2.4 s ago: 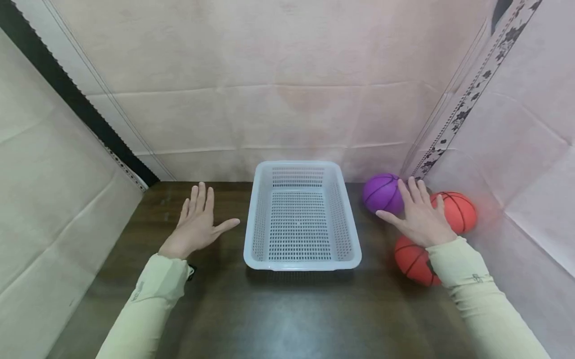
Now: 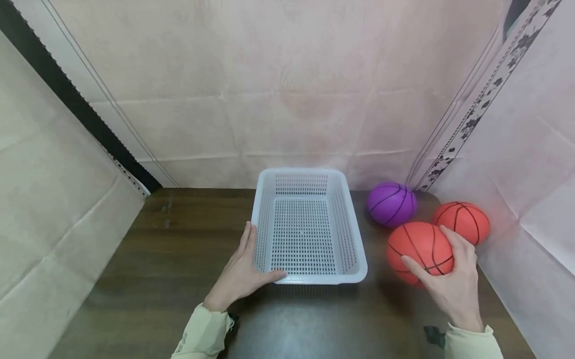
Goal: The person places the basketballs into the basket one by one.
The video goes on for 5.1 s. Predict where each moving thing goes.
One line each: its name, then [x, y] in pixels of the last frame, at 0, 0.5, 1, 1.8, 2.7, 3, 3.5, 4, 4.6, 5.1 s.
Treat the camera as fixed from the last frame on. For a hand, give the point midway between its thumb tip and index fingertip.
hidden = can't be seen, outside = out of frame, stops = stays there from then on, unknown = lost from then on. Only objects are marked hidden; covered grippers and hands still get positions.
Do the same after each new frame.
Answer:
orange toy basketball: [420, 253] [396, 234] [359, 230] [329, 235] [320, 243] [319, 246] stops
right hand: [421, 243] [396, 226] [358, 224] [324, 232] [310, 238] [308, 240] [307, 242] [306, 242] [333, 216] [369, 198]

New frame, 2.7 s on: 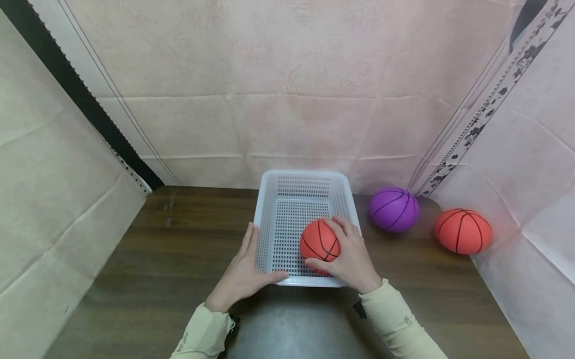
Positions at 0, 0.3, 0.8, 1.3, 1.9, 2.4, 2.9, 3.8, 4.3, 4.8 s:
right hand: [313, 241] [311, 242] [309, 244] [309, 244] [336, 219] [373, 201] [392, 195] [402, 198] [398, 199] [396, 199]

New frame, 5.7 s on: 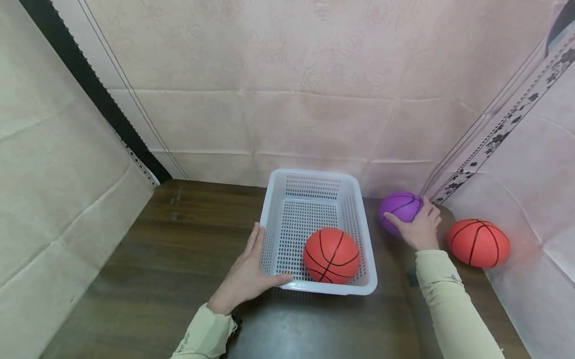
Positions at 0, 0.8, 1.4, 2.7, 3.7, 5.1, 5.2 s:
purple toy basketball: [402, 214] [402, 208] [390, 190] [341, 193] [331, 203] [325, 207] [327, 208]
right hand: [406, 205] [407, 198] [393, 183] [340, 188] [326, 199] [336, 201] [340, 200]

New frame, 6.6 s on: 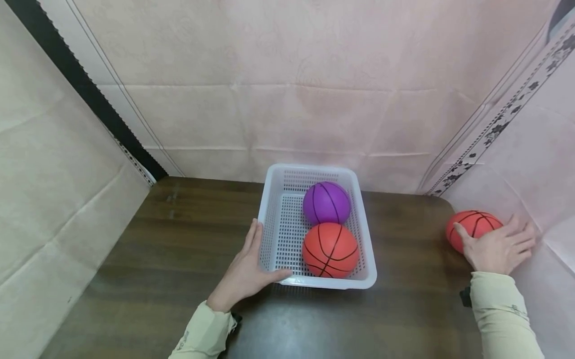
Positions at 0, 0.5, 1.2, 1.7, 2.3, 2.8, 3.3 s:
orange toy basketball: [476, 233] [477, 234] [477, 233] [461, 222] [425, 203] [389, 184] [336, 189]
right hand: [484, 219] [475, 225] [472, 227] [461, 215] [425, 193] [389, 179] [338, 183]

